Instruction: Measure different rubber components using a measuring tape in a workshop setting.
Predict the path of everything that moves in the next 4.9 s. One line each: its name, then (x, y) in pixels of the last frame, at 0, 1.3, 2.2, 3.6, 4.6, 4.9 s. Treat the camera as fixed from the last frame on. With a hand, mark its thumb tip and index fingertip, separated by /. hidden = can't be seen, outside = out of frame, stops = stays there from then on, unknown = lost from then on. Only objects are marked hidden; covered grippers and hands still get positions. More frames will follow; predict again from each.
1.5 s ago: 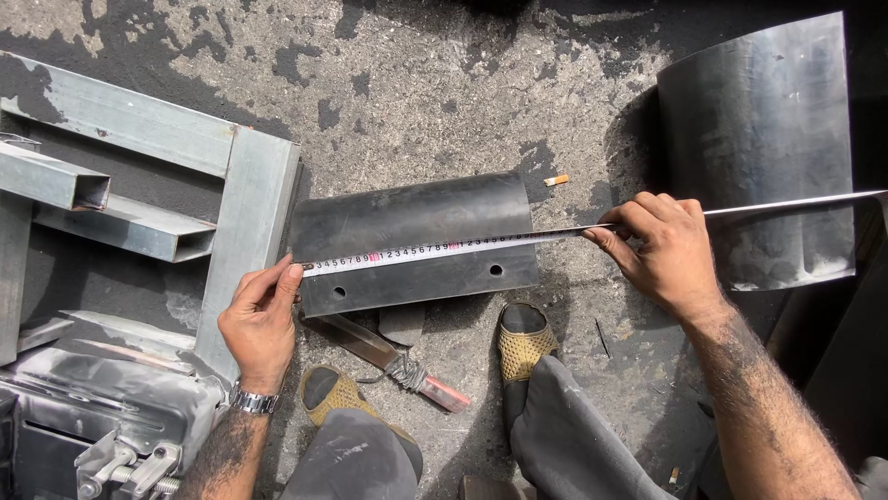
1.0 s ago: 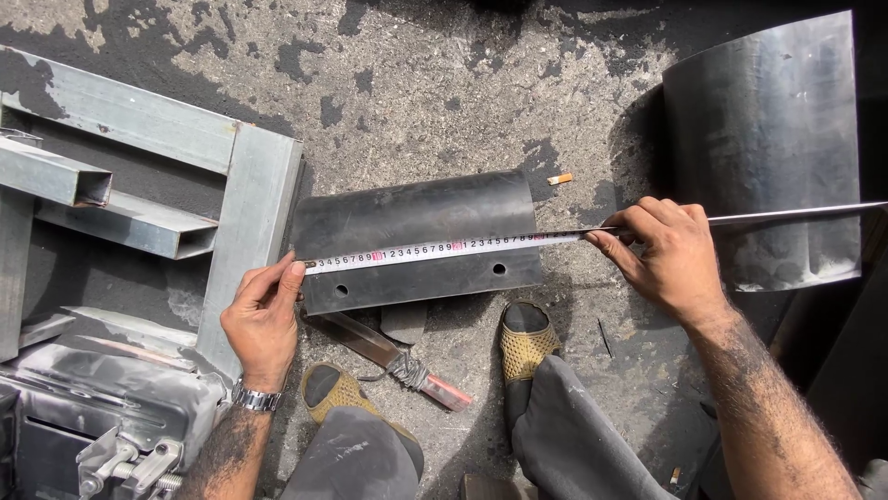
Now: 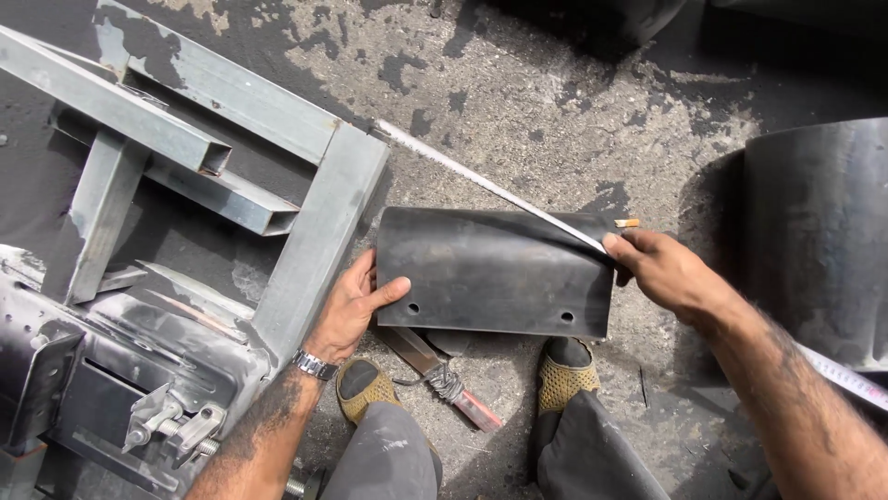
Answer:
white steel measuring tape: (534, 211) (487, 247) (475, 244) (468, 250) (480, 248) (479, 248)
black curved rubber piece with two holes: (493, 272) (484, 253) (483, 252) (480, 256) stops
left hand: (404, 284)/(400, 246) (336, 246)/(347, 243) (357, 252)/(359, 242) (347, 257)/(349, 245) stops
right hand: (610, 239)/(608, 256) (586, 253)/(600, 234) (592, 245)/(601, 236) (611, 257)/(622, 237) (616, 255)/(626, 246) (615, 256)/(623, 247)

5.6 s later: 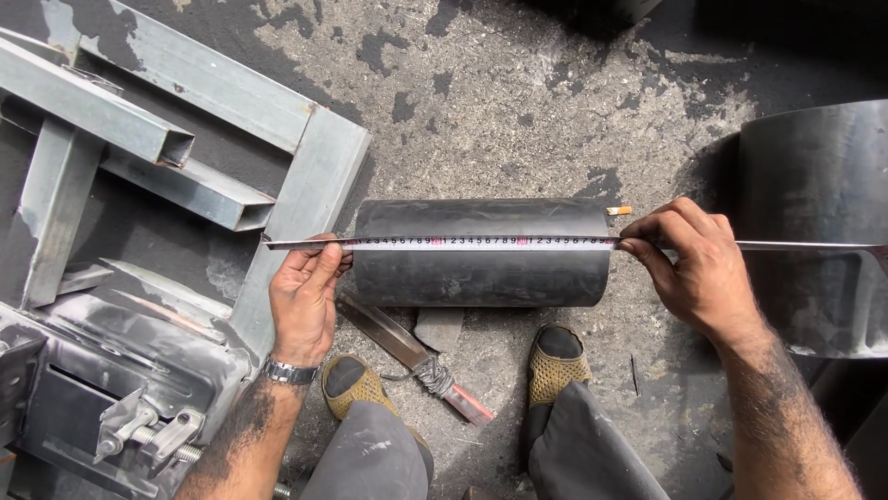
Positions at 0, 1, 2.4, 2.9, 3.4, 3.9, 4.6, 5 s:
white steel measuring tape: (472, 243) (469, 243) (503, 235) (500, 235) (499, 235) (497, 235) (466, 244) (472, 244)
right hand: (622, 248)/(627, 237) (620, 246)/(624, 237) (663, 230)/(665, 237) (659, 231)/(660, 239) (656, 231)/(660, 237) (653, 230)/(656, 240) (616, 250)/(620, 237) (625, 254)/(636, 248)

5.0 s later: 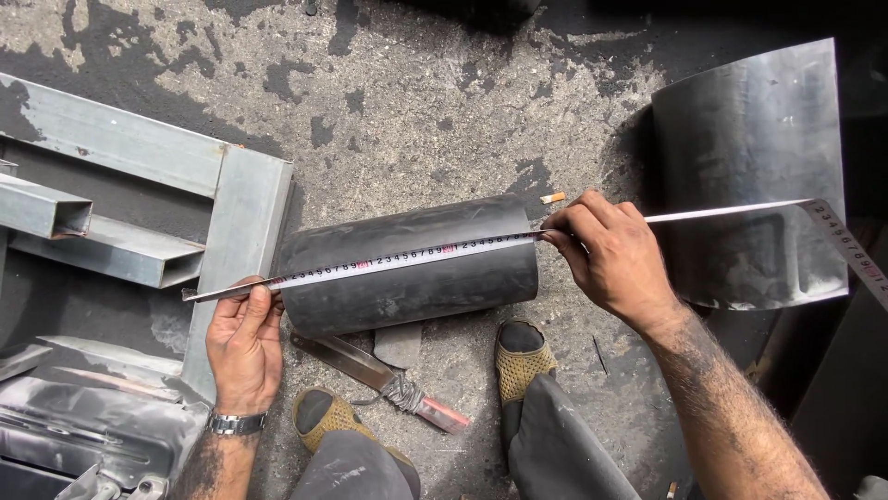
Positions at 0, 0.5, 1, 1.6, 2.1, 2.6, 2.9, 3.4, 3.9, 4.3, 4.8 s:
white steel measuring tape: (400, 258) (463, 113) (493, 74) (524, 88) (310, 168) (234, 254) (365, 235) (403, 219) (418, 215) (426, 213) (427, 211)
left hand: (258, 295)/(256, 281) (284, 275)/(304, 262) (338, 328)/(325, 283) (328, 324)/(316, 282) (87, 351)/(142, 226) (78, 273)/(101, 236) (214, 260)/(228, 247) (257, 248)/(269, 237) (268, 251)/(274, 241) stops
right hand: (546, 237)/(555, 229) (525, 209)/(514, 221) (553, 252)/(540, 259) (574, 251)/(570, 251) (489, 283)/(492, 265) (445, 269)/(439, 244) (526, 216)/(535, 205) (565, 201)/(571, 195) (581, 187)/(575, 185) (589, 186)/(583, 183) (593, 184)/(589, 181)

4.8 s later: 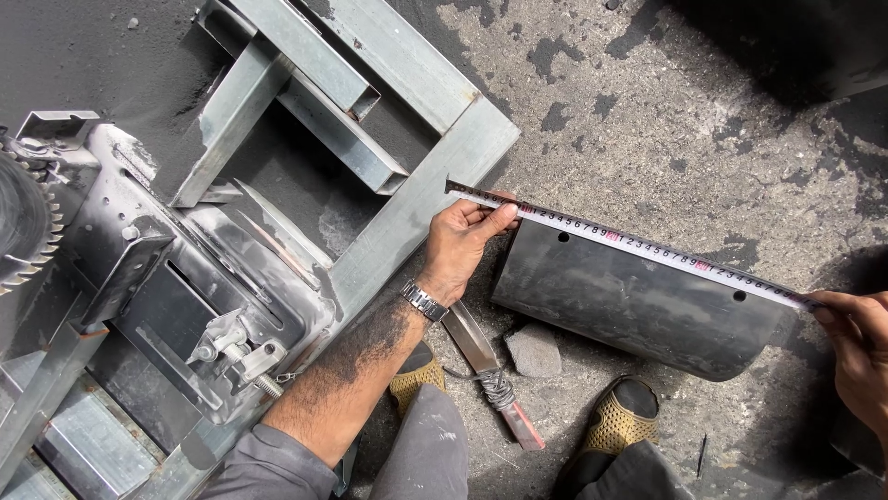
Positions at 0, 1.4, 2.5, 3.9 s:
black curved rubber piece with two holes: (642, 297) (638, 296) (625, 289) (626, 289)

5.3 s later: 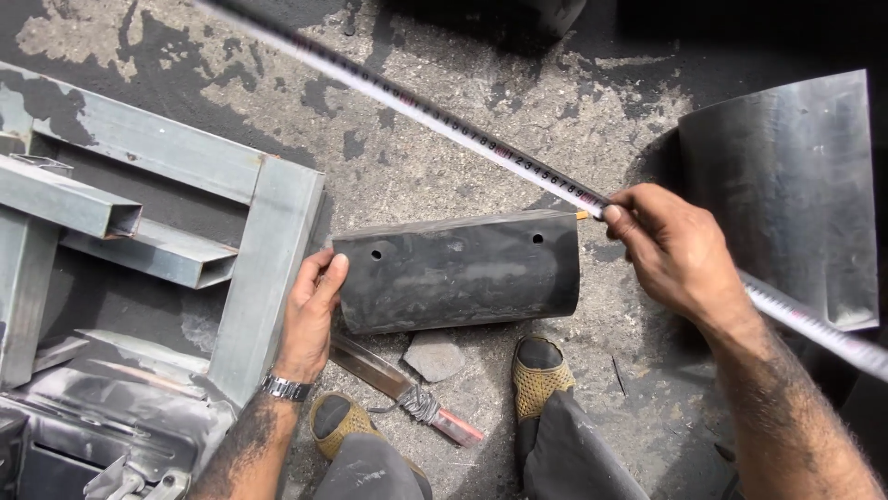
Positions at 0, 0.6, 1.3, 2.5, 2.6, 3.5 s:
white steel measuring tape: (437, 125) (507, 110) (515, 116) (567, 96) (577, 95) (451, 276)
black curved rubber piece with two holes: (457, 272) (460, 278) (460, 275) (466, 261) (461, 247) (459, 278)
left hand: (338, 262)/(341, 252) (353, 284)/(345, 261) (354, 301)/(342, 271) (364, 309)/(352, 277) (363, 311)/(348, 275) (357, 324)/(343, 285)
right hand: (609, 210)/(611, 209) (588, 234)/(582, 245) (590, 245)/(576, 267) (610, 241)/(595, 262) (613, 247)/(599, 265) (591, 280)/(593, 264)

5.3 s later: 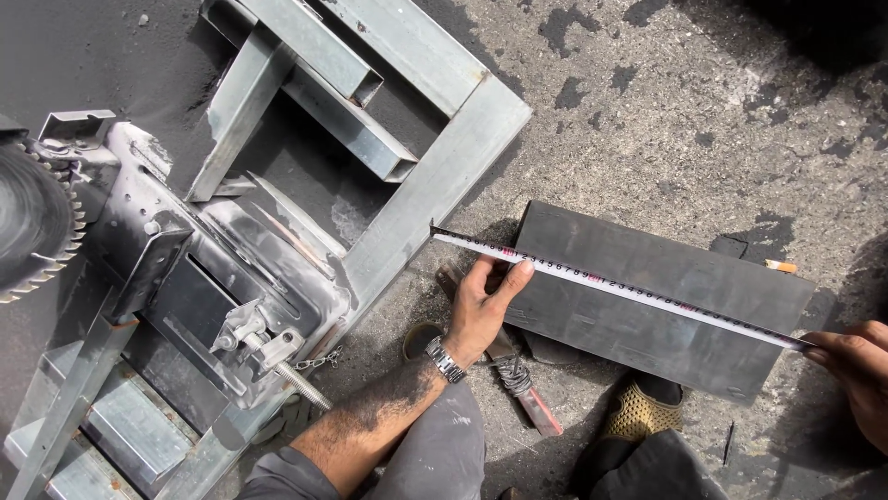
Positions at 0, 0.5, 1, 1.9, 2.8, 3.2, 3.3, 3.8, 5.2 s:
black curved rubber piece with two holes: (652, 300) (659, 301) (657, 299) (624, 302) (602, 292) (602, 292) (601, 292) (605, 294) (644, 302)
left hand: (526, 272)/(522, 266) (536, 275)/(526, 267) (532, 272)/(526, 265) (519, 267)/(516, 259) (509, 260)/(508, 250) (510, 261)/(508, 251) (509, 260)/(507, 251) (510, 259)/(508, 250) (522, 272)/(515, 268)

